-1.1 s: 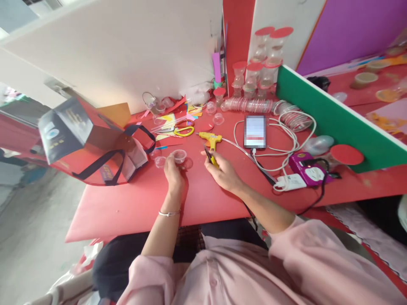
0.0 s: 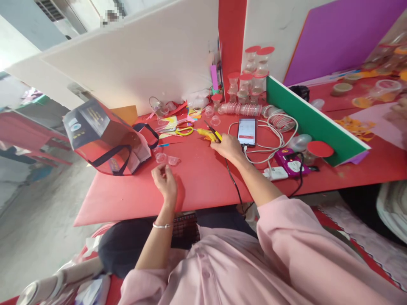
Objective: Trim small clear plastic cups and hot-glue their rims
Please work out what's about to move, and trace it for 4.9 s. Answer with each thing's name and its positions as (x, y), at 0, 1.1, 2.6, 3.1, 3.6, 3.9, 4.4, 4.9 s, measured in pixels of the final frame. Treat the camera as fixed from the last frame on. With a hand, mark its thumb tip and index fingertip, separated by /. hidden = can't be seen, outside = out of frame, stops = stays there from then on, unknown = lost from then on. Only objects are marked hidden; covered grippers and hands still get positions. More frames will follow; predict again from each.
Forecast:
yellow and black utility knife: (216, 135) (252, 131) (256, 145) (247, 154) (266, 153) (265, 151) (226, 151) (224, 155)
yellow hot glue gun: (208, 135) (220, 130) (221, 142) (217, 151) (233, 150) (234, 146) (219, 144) (221, 144)
right hand: (213, 142)/(215, 141) (233, 142)/(240, 149) (235, 157)/(244, 162) (228, 162)/(236, 166) (246, 162)/(252, 168) (245, 161)/(253, 166) (225, 155)/(229, 156) (220, 157)/(226, 155)

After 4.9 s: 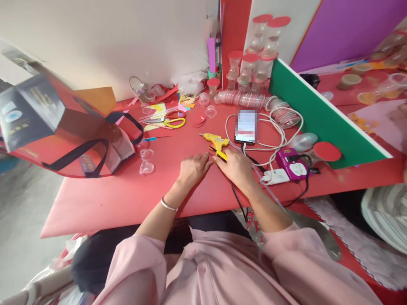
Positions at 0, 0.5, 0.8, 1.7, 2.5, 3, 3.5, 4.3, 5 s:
yellow and black utility knife: (220, 154) (223, 153) (223, 153) (223, 154) (223, 154) (226, 153) (219, 155) (235, 156) (211, 166)
left hand: (212, 163)/(208, 156) (208, 153)/(204, 159) (209, 152)/(204, 159) (209, 150)/(203, 156) (208, 150)/(204, 157) (198, 151)/(198, 160) (217, 191)/(215, 196) (236, 230)/(240, 227) (96, 204)/(95, 207)
right hand: (216, 157)/(222, 154) (219, 155)/(223, 157) (219, 155)/(223, 159) (219, 157)/(223, 160) (219, 156)/(223, 159) (220, 154)/(222, 158) (210, 158)/(222, 156) (218, 159)/(229, 161) (204, 169)/(214, 168)

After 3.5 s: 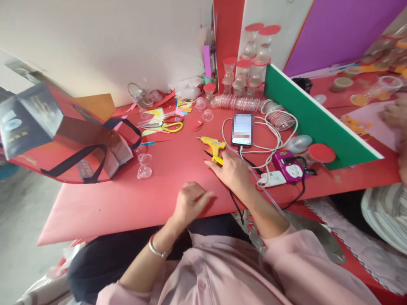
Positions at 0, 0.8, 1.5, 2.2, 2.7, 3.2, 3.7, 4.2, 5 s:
small clear plastic cup: (145, 172) (145, 172) (145, 172) (145, 172) (145, 172) (145, 172) (145, 172) (140, 168) (156, 164)
yellow and black utility knife: (216, 158) (232, 155) (212, 167) (181, 161) (169, 160) stops
left hand: (214, 194)/(213, 199) (233, 233)/(238, 230) (94, 210)/(94, 213) (240, 246)/(234, 250) (193, 194)/(231, 190) (186, 203)/(217, 222) (136, 148)/(133, 144) (146, 164)/(138, 161) (164, 166)/(154, 153)
right hand: (207, 161)/(219, 159) (214, 162)/(224, 164) (200, 172)/(211, 170) (185, 172)/(182, 157) (221, 250)/(212, 226) (205, 238)/(192, 221) (184, 159)/(183, 157) (179, 167)/(184, 151) (175, 177)/(178, 157)

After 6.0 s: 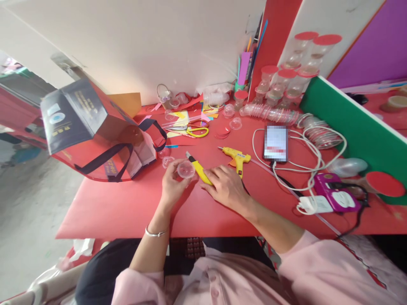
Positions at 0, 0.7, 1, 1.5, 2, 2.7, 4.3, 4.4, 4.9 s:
small clear plastic cup: (186, 170) (189, 171) (189, 171) (190, 171) (189, 169) (188, 168) hidden (245, 198) (228, 196)
right hand: (202, 185)/(203, 172) (205, 180)/(204, 176) (205, 180)/(204, 177) (205, 181)/(203, 179) (204, 181)/(203, 180) (207, 179)/(205, 179) unknown

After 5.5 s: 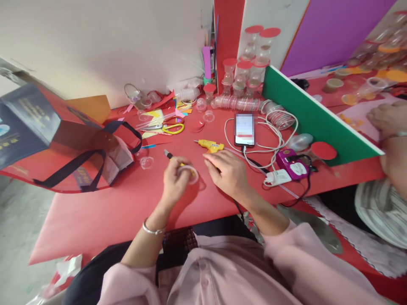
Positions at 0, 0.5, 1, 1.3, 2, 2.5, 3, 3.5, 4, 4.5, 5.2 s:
small clear plastic cup: (189, 175) (152, 152) (161, 147) (167, 146) (161, 147) (154, 144) (181, 151) (196, 159) (183, 154) (184, 151) (187, 152)
yellow hot glue gun: (211, 146) (211, 146) (211, 146) (210, 145) (201, 145) (177, 131) (206, 130) (210, 130) (204, 133) (204, 134) (207, 131)
left hand: (189, 172)/(191, 164) (149, 149)/(153, 144) (150, 145)/(158, 141) (158, 146)/(162, 139) (152, 146)/(158, 143) (149, 145)/(154, 142) (173, 150)/(180, 145) (192, 155)/(195, 156) (174, 149)/(181, 149) (179, 151)/(181, 148) (181, 155)/(183, 146)
right hand: (209, 161)/(203, 156) (185, 170)/(185, 154) (181, 173)/(175, 165) (202, 154)/(206, 156) (199, 161)/(200, 159) (193, 141)/(183, 127) (214, 139)/(213, 124) (199, 141)/(216, 129) (202, 142)/(211, 133) (197, 144)/(210, 132) (208, 139)/(214, 131)

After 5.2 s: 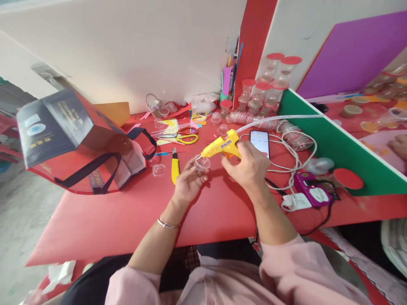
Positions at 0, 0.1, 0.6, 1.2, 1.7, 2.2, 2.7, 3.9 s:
small clear plastic cup: (202, 164) (202, 165) (202, 167) (196, 167) (186, 160) (181, 160) (179, 158) (152, 203)
yellow hot glue gun: (223, 145) (222, 145) (221, 147) (223, 145) (221, 145) (214, 148) (212, 150) (201, 202)
left hand: (197, 167)/(198, 158) (195, 165)/(198, 159) (195, 165)/(199, 160) (189, 161)/(196, 159) (178, 161)/(184, 156) (177, 162)/(180, 153) (175, 160)/(177, 152) (153, 214)/(155, 192)
right hand: (226, 154)/(233, 147) (225, 155)/(233, 147) (227, 156)/(231, 148) (221, 154)/(231, 148) (221, 151)/(224, 150) (215, 155)/(217, 161) (211, 158)/(215, 161) (193, 212)/(199, 211)

